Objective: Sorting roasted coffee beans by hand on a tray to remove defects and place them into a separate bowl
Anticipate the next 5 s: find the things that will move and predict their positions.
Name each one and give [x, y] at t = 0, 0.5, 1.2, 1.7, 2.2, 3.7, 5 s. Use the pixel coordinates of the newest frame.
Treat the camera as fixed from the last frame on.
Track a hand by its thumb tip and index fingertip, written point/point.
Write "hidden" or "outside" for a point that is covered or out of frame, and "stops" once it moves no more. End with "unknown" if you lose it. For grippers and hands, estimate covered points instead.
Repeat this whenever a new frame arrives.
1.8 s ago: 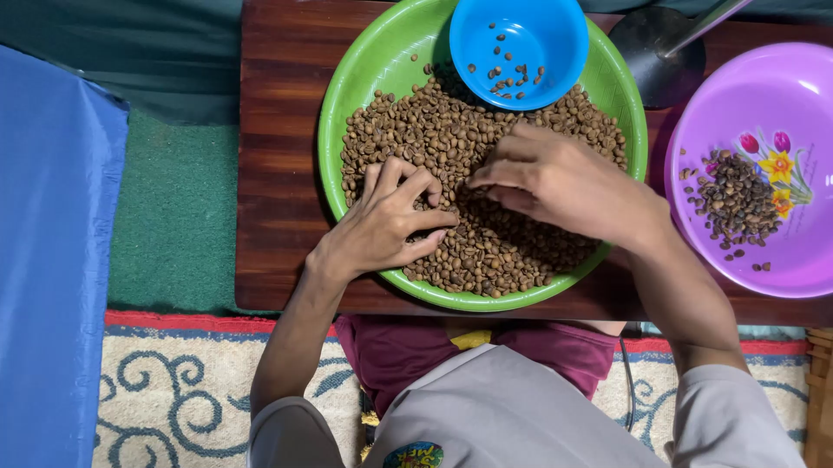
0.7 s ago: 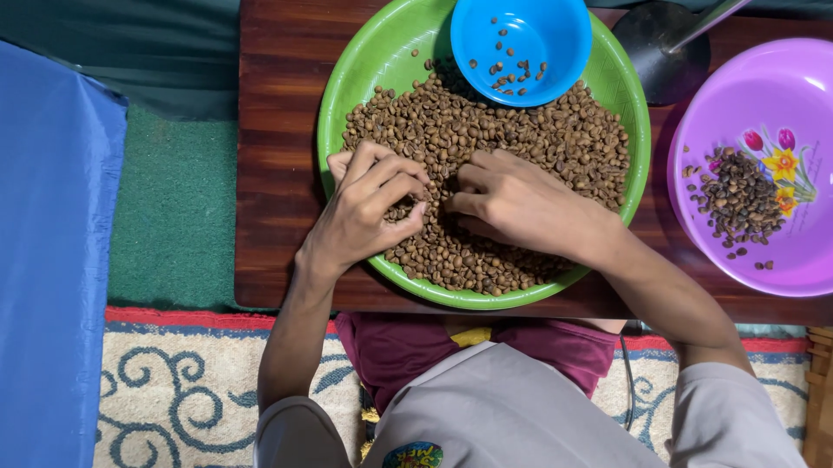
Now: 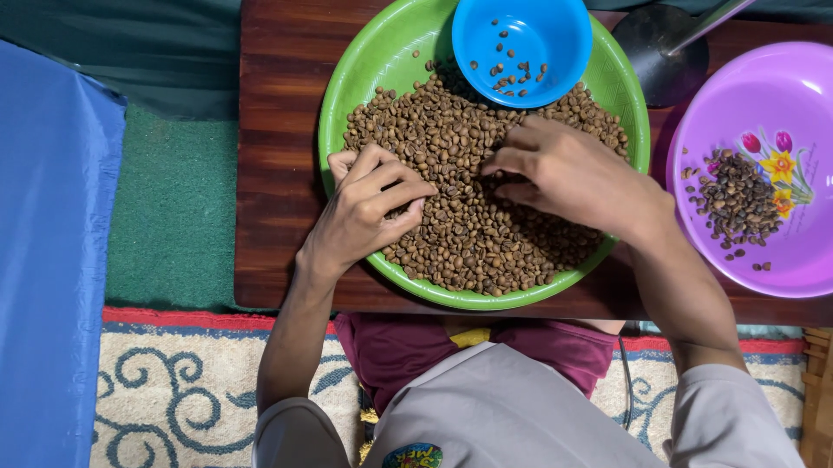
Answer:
right hand: [500, 191]/[499, 174] [516, 215]/[504, 179] [473, 207]/[463, 192] [489, 205]/[477, 190] [490, 179]/[490, 167] [479, 191]/[471, 170] [460, 235]/[457, 221]

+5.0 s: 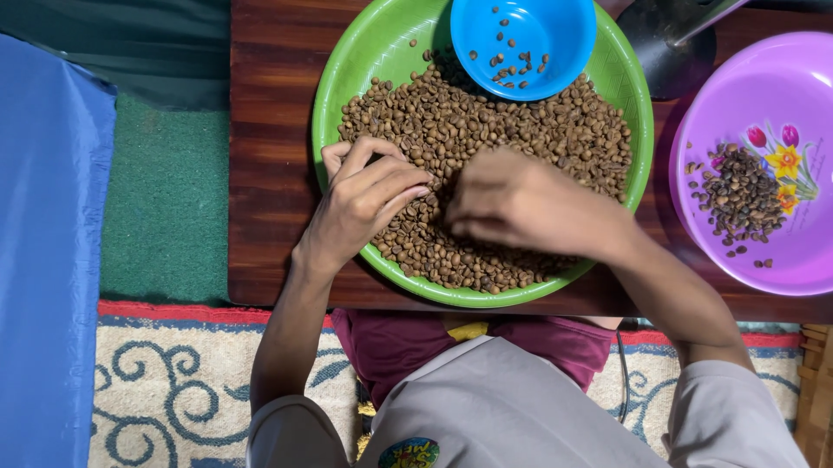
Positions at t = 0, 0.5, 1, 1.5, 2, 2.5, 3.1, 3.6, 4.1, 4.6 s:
left hand: [425, 187]/[431, 177] [423, 187]/[431, 175] [427, 189]/[433, 181] [421, 186]/[427, 176] [420, 185]/[426, 177] [420, 185]/[425, 179] [409, 167]/[418, 165] [403, 163]/[410, 162] [398, 167]/[402, 159] [401, 168]/[408, 162]
right hand: [458, 232]/[455, 217] [460, 227]/[449, 218] [458, 174]/[461, 173] [445, 230]/[436, 227] [464, 169]/[459, 159] [466, 163]/[453, 169] [479, 171]/[469, 163] [458, 199]/[461, 183] [449, 185]/[445, 173] [481, 163]/[467, 155]

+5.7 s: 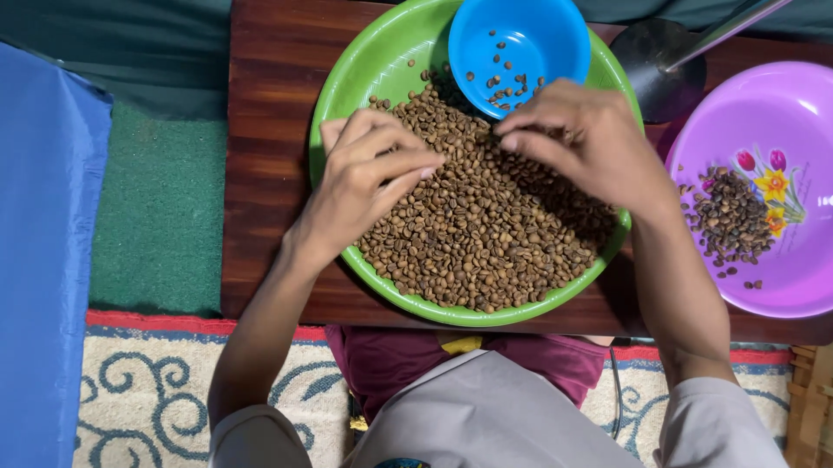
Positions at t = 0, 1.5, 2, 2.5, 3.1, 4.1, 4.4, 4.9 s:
left hand: [433, 177]/[444, 158] [429, 200]/[432, 183] [418, 182]/[430, 174] [404, 175]/[414, 161] [443, 196]/[447, 185] [467, 198]/[464, 189] [452, 181]/[460, 175] [450, 186]/[460, 171]
right hand: [503, 146]/[497, 133] [460, 201]/[465, 191] [485, 167]/[475, 165] [479, 166]/[470, 162] [490, 164]/[486, 162] [489, 168]/[490, 159] [491, 168]/[484, 161] [492, 179]/[484, 163]

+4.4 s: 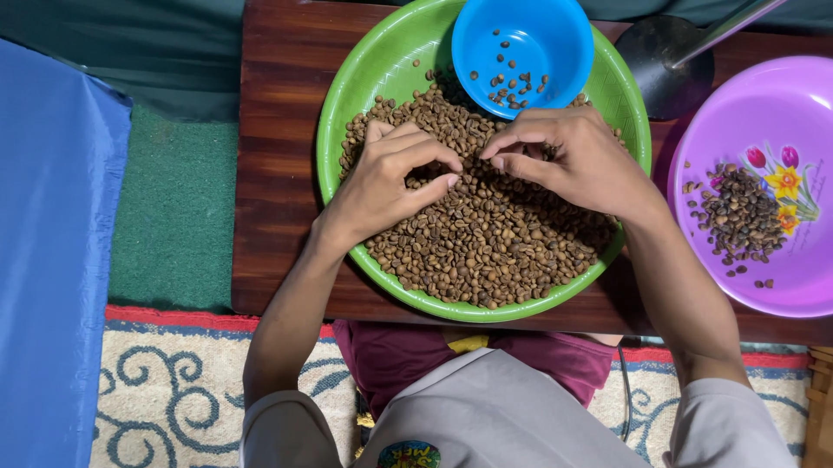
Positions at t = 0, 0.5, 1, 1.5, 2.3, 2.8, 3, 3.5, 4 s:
dark roasted coffee bean: [485, 161] [487, 163] [486, 153] [539, 78] hidden hidden hidden hidden hidden
roasted coffee bean: [459, 174] [456, 172] [461, 170] [477, 69] hidden hidden hidden hidden hidden
left hand: [454, 176]/[461, 171] [452, 181]/[461, 167] [455, 177]/[464, 165] [482, 81]/[483, 68] [343, 168]/[357, 136] [393, 188]/[416, 172] [416, 183]/[438, 167] [424, 168]/[443, 157] [394, 172]/[404, 147]
right hand: [491, 163]/[485, 157] [493, 174]/[485, 159] [490, 151]/[485, 145] [539, 85]/[537, 72] [406, 185]/[392, 129] [449, 185]/[435, 177] [471, 174]/[448, 159] [475, 196]/[470, 180] [461, 190]/[447, 177]

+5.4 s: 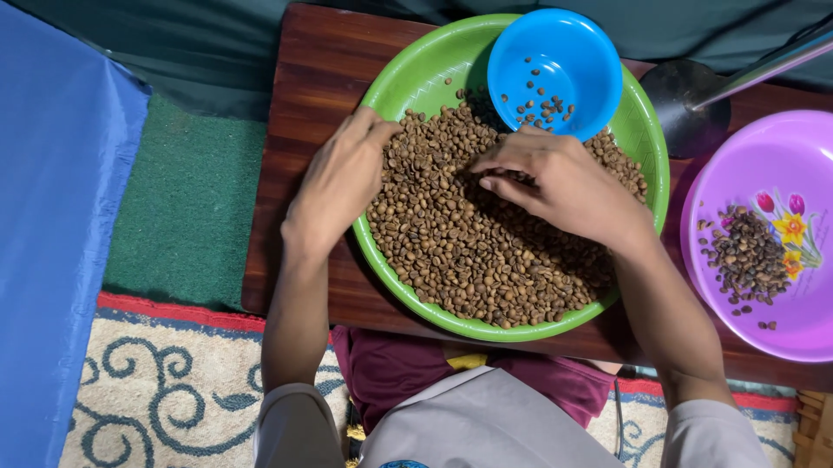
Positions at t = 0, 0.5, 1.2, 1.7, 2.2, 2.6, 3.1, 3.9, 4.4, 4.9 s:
left hand: [370, 154]/[402, 137] [391, 178]/[427, 155] [451, 191]/[488, 175] [433, 201]/[488, 171] [456, 207]/[500, 176] [452, 182]/[483, 161] [438, 191]/[442, 181] [471, 224]/[471, 203] [485, 235]/[492, 200] [426, 190]/[431, 174]
right hand: [478, 185]/[477, 175] [464, 189]/[453, 178] [514, 200]/[494, 188] [537, 209]/[505, 192] [546, 205]/[518, 185] [539, 203]/[518, 182] [510, 203]/[492, 194] [542, 243]/[529, 218] [534, 230]/[522, 208] [506, 218]/[491, 196]

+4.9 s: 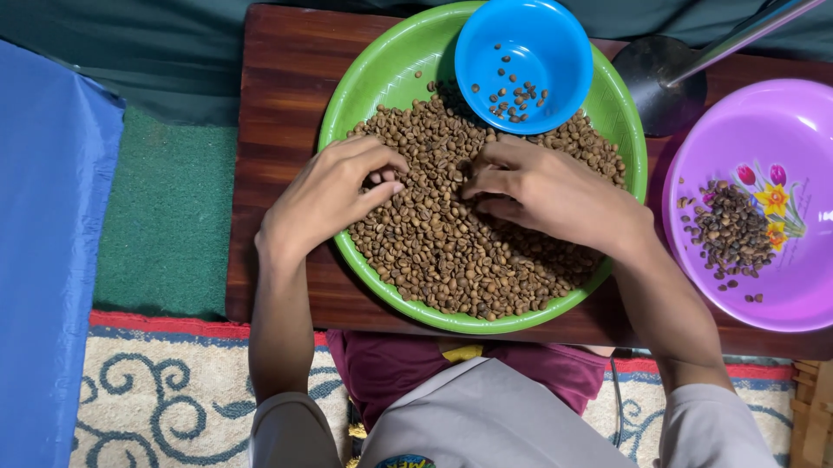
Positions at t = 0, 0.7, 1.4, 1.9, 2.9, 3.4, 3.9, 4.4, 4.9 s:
left hand: [399, 188]/[404, 171] [350, 166]/[373, 122] [382, 176]/[401, 150] [422, 185]/[461, 177] [430, 195]/[475, 188] [426, 195]/[479, 189] [427, 193]/[477, 185] [424, 191]/[478, 178] [441, 192]/[468, 169]
right hand: [480, 211]/[464, 190] [427, 174]/[418, 153] [426, 170]/[413, 150] [505, 206]/[479, 192] [511, 207]/[483, 171] [505, 208]/[488, 190] [501, 210]/[491, 183] [487, 204]/[471, 186] [510, 168]/[499, 158]

